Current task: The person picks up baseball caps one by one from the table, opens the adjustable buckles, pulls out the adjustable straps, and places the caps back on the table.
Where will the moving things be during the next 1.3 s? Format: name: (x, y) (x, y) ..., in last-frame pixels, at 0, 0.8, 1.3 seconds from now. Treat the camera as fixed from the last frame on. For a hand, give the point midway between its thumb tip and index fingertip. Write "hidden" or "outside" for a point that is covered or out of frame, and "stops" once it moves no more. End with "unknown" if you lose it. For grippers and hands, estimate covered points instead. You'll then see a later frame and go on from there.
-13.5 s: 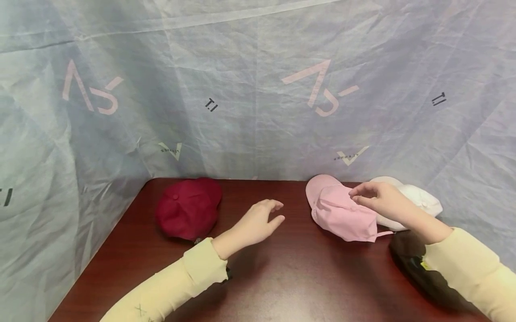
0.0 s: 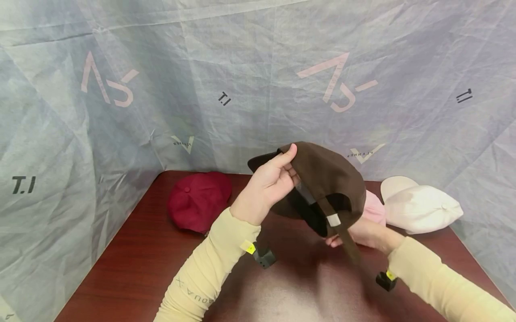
brown baseball cap: (318, 186) (307, 164) (304, 156)
left hand: (298, 147) (280, 135) (269, 141)
right hand: (325, 235) (327, 202) (346, 173)

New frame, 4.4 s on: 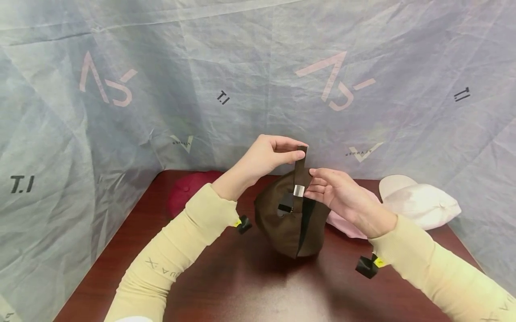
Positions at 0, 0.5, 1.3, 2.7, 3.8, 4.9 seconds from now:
brown baseball cap: (291, 215) (288, 213) (293, 214) (297, 181) (291, 171) (290, 175)
left hand: (307, 151) (313, 158) (320, 184) (302, 189) (295, 172) (293, 176)
right hand: (312, 173) (308, 177) (313, 169) (321, 150) (320, 142) (316, 146)

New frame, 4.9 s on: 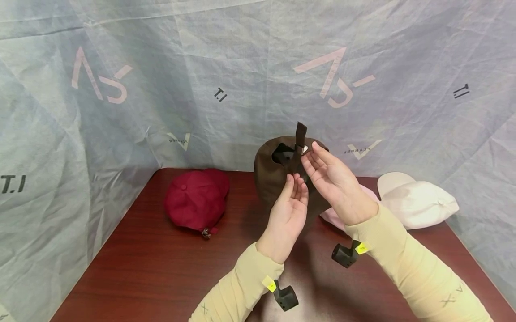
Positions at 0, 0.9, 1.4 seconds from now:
left hand: (292, 174) (290, 187) (287, 192)

